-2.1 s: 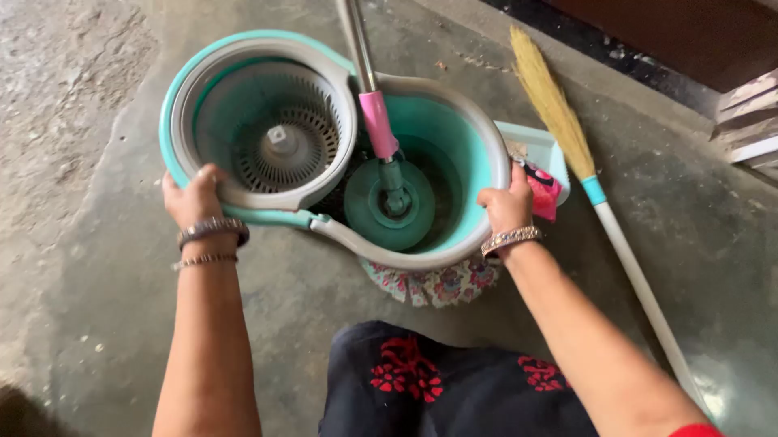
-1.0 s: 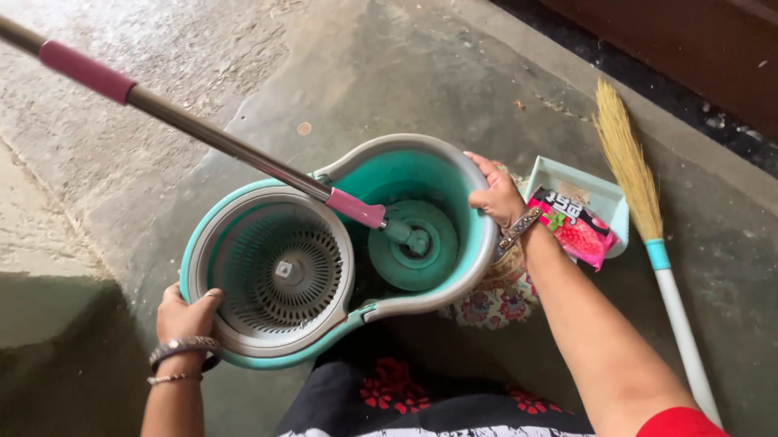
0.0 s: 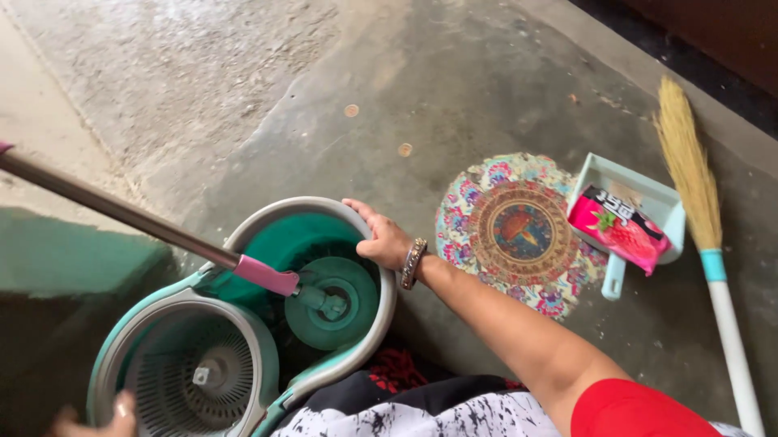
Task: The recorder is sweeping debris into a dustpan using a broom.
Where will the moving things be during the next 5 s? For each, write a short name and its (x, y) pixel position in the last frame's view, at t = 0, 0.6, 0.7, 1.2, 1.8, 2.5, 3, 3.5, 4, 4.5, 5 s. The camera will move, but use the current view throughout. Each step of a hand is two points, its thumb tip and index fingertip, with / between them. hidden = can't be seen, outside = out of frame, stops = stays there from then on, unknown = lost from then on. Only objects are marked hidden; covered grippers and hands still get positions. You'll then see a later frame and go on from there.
teal and grey spin mop bucket: (249, 330) (246, 345) (238, 346) (167, 329) (155, 318) (146, 294) (293, 233) stops
spin mop with steel and pink handle: (267, 276) (266, 289) (259, 297) (183, 275) (154, 248) (147, 266) (202, 253) stops
pale blue dustpan: (628, 212) (628, 212) (628, 212) (628, 212) (628, 212) (628, 212) (628, 212) (623, 209) (621, 214) (566, 173) (459, 196)
pink and black jelly packet: (619, 228) (619, 228) (619, 228) (619, 228) (619, 228) (619, 228) (619, 228) (629, 222) (633, 223) (570, 185) (451, 202)
grass broom with white handle: (712, 265) (712, 265) (712, 265) (712, 265) (712, 265) (712, 265) (712, 265) (712, 265) (705, 273) (677, 268) (647, 194)
left hand: (115, 379)/(59, 396) (126, 213)/(102, 201) (111, 227)/(79, 215) (38, 254)/outside (74, 230)/outside (109, 280)/(18, 303) (208, 230)/(184, 217) (594, 246)/(558, 204) (625, 265)/(587, 250) (534, 226)/(528, 224) (411, 221)/(408, 236)
right hand: (361, 246)/(343, 202) (370, 312)/(370, 305) (362, 311)/(359, 295) (263, 288)/(277, 225) (261, 248)/(221, 240) (242, 261)/(222, 249) (363, 240)/(329, 216) (680, 235)/(676, 214) (714, 353)/(746, 350) (714, 356)/(737, 343) (699, 280)/(710, 255)

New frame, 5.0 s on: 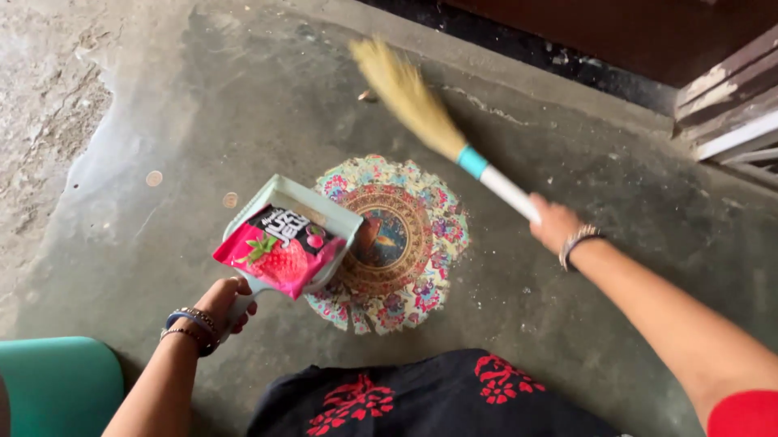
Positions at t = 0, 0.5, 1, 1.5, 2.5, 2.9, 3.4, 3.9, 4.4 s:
pale blue dustpan: (294, 234) (292, 245) (280, 252) stops
pink and black jelly packet: (280, 249) (278, 263) (262, 271) (266, 270) (262, 269) (246, 260) (246, 260) (263, 263) (261, 263)
grass broom with white handle: (473, 161) (580, 261) (490, 211) (426, 281) (469, 295) (470, 310) (476, 295) (490, 299) (502, 272)
small brown debris scrap: (366, 96) (354, 129) (342, 163) (334, 184) (320, 224) hidden hidden hidden hidden
left hand: (246, 285)/(252, 301) (276, 265)/(216, 278) (260, 285)/(206, 282) (256, 290)/(204, 279) (260, 287)/(189, 275) (289, 248)/(285, 229) (298, 247)/(285, 222) (280, 231)/(279, 229) (270, 283)/(191, 283)
right hand: (536, 225)/(536, 199) (602, 356)/(621, 320) (543, 290)/(549, 254) (508, 336)/(491, 299) (549, 363)/(537, 334) (547, 375)/(534, 343) (556, 363)/(546, 328) (566, 368)/(557, 331) (572, 360)/(565, 316)

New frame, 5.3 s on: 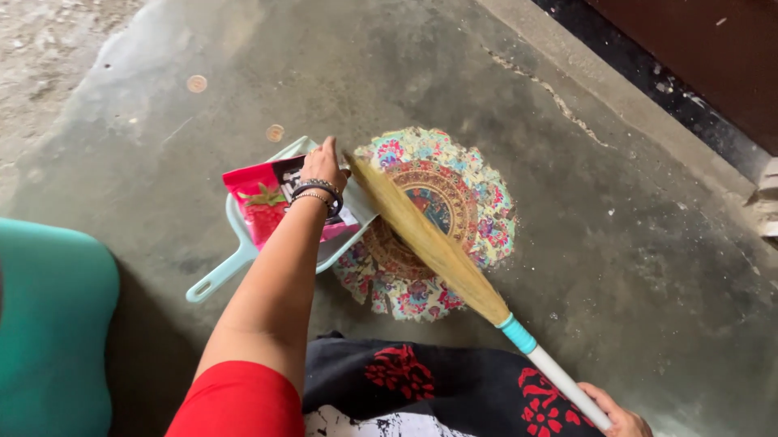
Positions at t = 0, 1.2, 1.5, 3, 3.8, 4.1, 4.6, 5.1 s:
pale blue dustpan: (304, 206) (304, 206) (304, 206) (68, 94) (180, 87) (250, 107) (372, 141) (424, 144)
pink and black jelly packet: (280, 200) (277, 218) (278, 224) (84, 134) (163, 122) (210, 150) (305, 169) (354, 160)
grass broom with white handle: (518, 335) (522, 312) (516, 300) (327, 271) (453, 220) (532, 375) (521, 260) outside
left hand: (348, 172)/(334, 139) (304, 229)/(298, 234) (276, 231)/(257, 200) (72, 177)/(36, 193) (179, 165)/(172, 158) (239, 181)/(228, 164) (334, 207)/(325, 198) (385, 194)/(379, 172)
right hand: (589, 415)/(583, 381) (578, 404)/(580, 364) (574, 398)/(577, 357) (404, 276)/(407, 257) (506, 292)/(512, 276) (599, 418)/(605, 416) (564, 324)/(571, 328) outside

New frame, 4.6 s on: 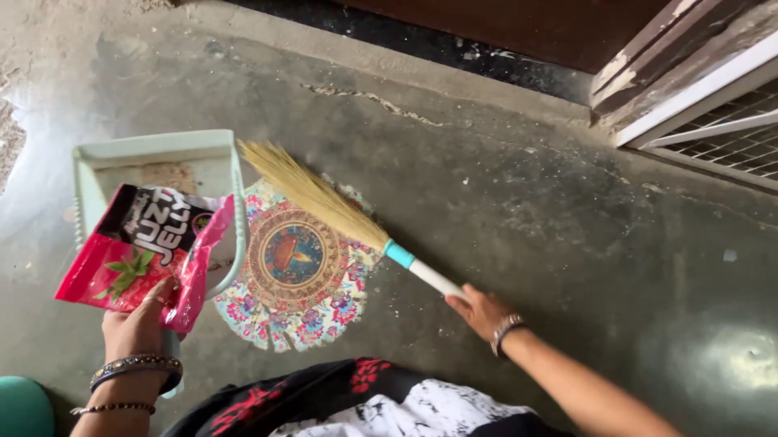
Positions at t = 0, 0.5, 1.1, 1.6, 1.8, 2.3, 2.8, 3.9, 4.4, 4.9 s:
pale blue dustpan: (160, 218) (223, 199) (175, 194) (103, 222) (97, 228) (103, 238) (39, 227) outside outside outside
pink and black jelly packet: (148, 255) (204, 227) (158, 223) (89, 248) (86, 255) (92, 265) (33, 256) outside outside outside
grass broom with white handle: (399, 254) (665, 396) (544, 223) (456, 185) (337, 163) (292, 102) (257, 116) (232, 175) (223, 193) (238, 218)
left hand: (162, 282)/(158, 276) (217, 251)/(210, 233) (167, 247)/(160, 234) (98, 269)/(80, 277) (96, 277)/(71, 291) (91, 287)/(71, 301) (43, 277)/(21, 297) outside outside outside
right hand: (451, 298)/(467, 297) outside (524, 288)/(530, 312) (453, 251)/(465, 273) (376, 222)/(405, 231) (324, 144)/(360, 146) (289, 169)/(325, 175) (271, 210)/(293, 209) (268, 187)/(285, 178) (284, 210)/(300, 198)

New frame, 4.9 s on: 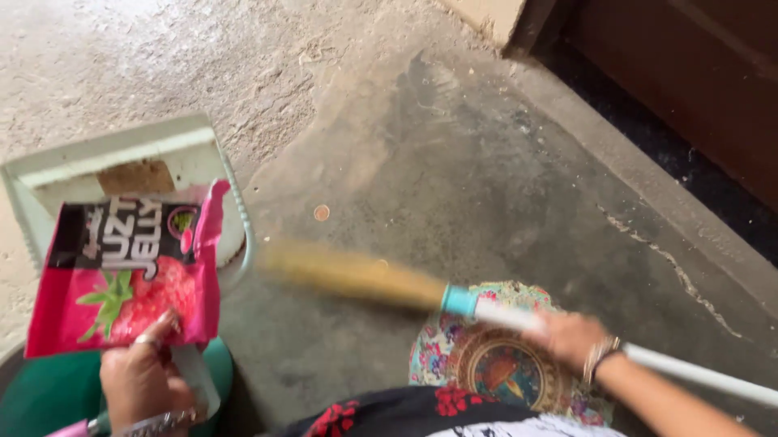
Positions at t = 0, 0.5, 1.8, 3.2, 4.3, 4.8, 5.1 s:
pale blue dustpan: (128, 212) (147, 188) (246, 65) (87, 124) (163, 45) (211, 23) (238, 79)
pink and black jelly packet: (125, 269) (139, 246) (249, 108) (80, 161) (143, 76) (193, 57) (215, 104)
grass broom with white handle: (459, 301) (468, 327) (288, 231) (360, 88) (474, 129) (412, 62) (414, 24)
left hand: (164, 314)/(158, 307) (182, 286)/(178, 281) (254, 150)/(227, 145) (109, 196)/(81, 187) (170, 112)/(147, 102) (191, 92)/(174, 86) (203, 129)/(196, 122)
right hand: (522, 334)/(532, 320) (539, 343)/(547, 327) (350, 255)/(370, 247) (409, 119)/(430, 115) (524, 161)/(529, 161) (435, 113)/(446, 118) (438, 74)/(452, 77)

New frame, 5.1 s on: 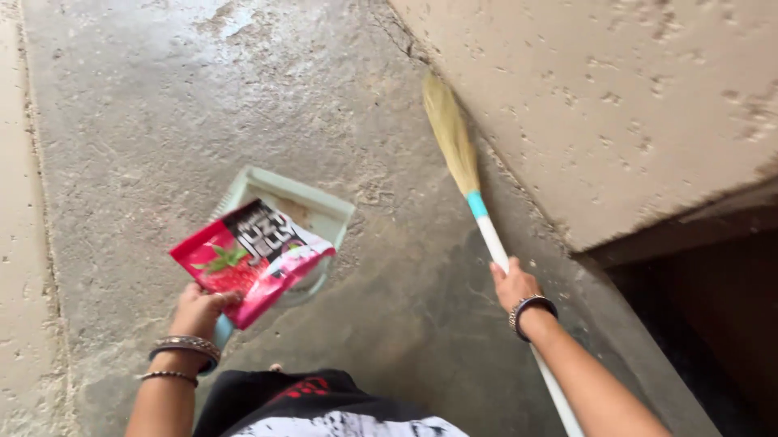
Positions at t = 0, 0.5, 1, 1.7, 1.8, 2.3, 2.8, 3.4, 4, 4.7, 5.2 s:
pale blue dustpan: (283, 234) (261, 242) (243, 237) (234, 245) (232, 246) (230, 246) (225, 250) (104, 167) (95, 11) (52, 10) (95, 61)
pink and black jelly packet: (253, 260) (240, 256) (221, 248) (212, 258) (210, 259) (209, 258) (206, 264) (101, 194) (105, 43) (77, 37) (110, 90)
grass broom with white handle: (477, 204) (444, 182) (408, 143) (353, 172) (343, 195) (384, 205) (406, 215) (338, 260) (293, 273) (204, 250) (299, 264)
left hand: (233, 290)/(228, 279) (225, 281)/(218, 273) (201, 271)/(186, 267) (190, 277)/(181, 276) (188, 279)/(182, 279) (182, 279)/(177, 283) (183, 285)/(176, 288) (107, 223)/(105, 224) (131, 103)/(121, 121) (107, 84)/(86, 101) (120, 124)/(102, 148)
right hand: (490, 266)/(504, 267) (467, 242)/(484, 243) (433, 204)/(449, 194) (416, 222)/(400, 184) (415, 232)/(390, 202) (439, 269)/(426, 227) (459, 290)/(442, 244) (403, 293)/(388, 264) (359, 283)/(359, 268) (227, 192)/(248, 190) (351, 245)/(342, 231)

